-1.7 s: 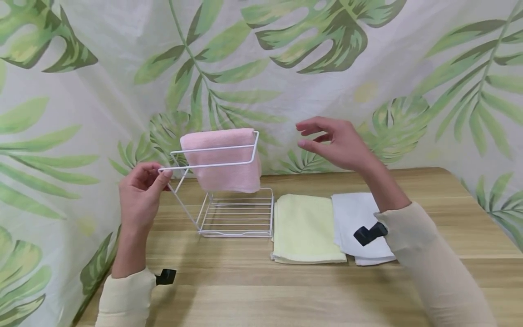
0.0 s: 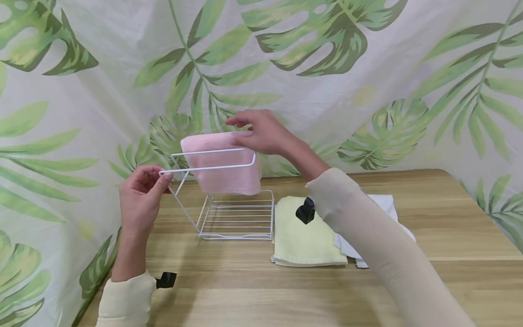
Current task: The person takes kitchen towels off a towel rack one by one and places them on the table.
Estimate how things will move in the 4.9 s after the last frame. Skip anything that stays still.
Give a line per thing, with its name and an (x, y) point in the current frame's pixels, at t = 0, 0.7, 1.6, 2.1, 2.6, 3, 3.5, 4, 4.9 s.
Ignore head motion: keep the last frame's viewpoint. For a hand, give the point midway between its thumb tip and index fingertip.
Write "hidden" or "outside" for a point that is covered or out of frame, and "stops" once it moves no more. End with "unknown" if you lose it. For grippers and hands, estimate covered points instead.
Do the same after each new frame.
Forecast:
pink towel: (223, 163) (223, 163) (225, 164) (225, 156) (221, 155) (220, 155) (214, 152) (232, 152) (242, 155)
right hand: (220, 132) (207, 134) (213, 139) (213, 132) (211, 130) (211, 137) (219, 151) (239, 159) (253, 171)

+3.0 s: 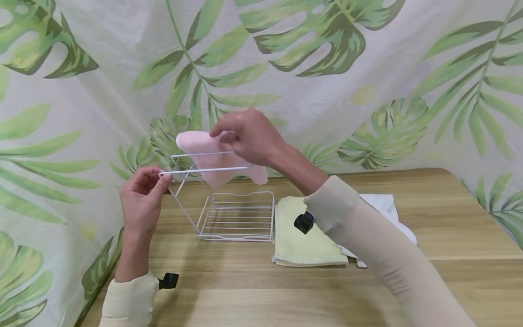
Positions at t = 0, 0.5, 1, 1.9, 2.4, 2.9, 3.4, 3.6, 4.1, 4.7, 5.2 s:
pink towel: (219, 156) (213, 153) (231, 154) (241, 156) (246, 160) (250, 163) (260, 168) (271, 180) (328, 212) (366, 225) (401, 233)
right hand: (210, 138) (218, 153) (238, 160) (252, 172) (261, 178) (268, 180) (282, 178) (294, 173) (319, 179) (351, 195) (386, 199)

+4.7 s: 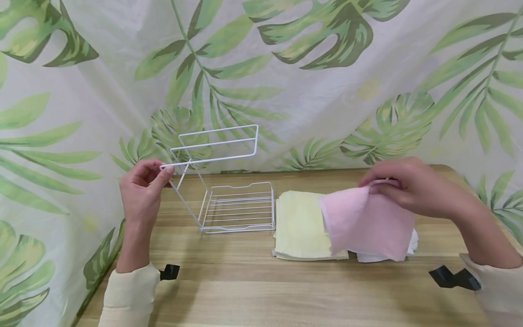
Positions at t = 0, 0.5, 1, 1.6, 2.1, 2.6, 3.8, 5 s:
pink towel: (369, 222) (404, 229) (439, 243) (462, 252) (465, 247) (468, 242) (449, 221) (441, 223)
right hand: (355, 191) (390, 196) (420, 204) (451, 210) unknown

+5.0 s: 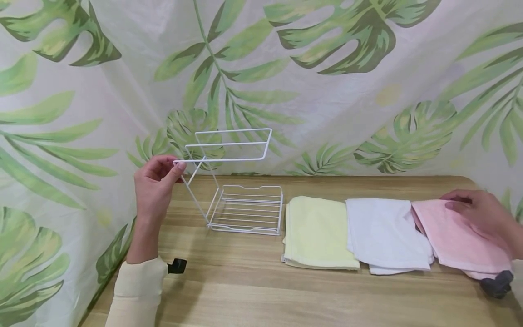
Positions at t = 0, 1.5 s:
right hand: (430, 201) (458, 206)

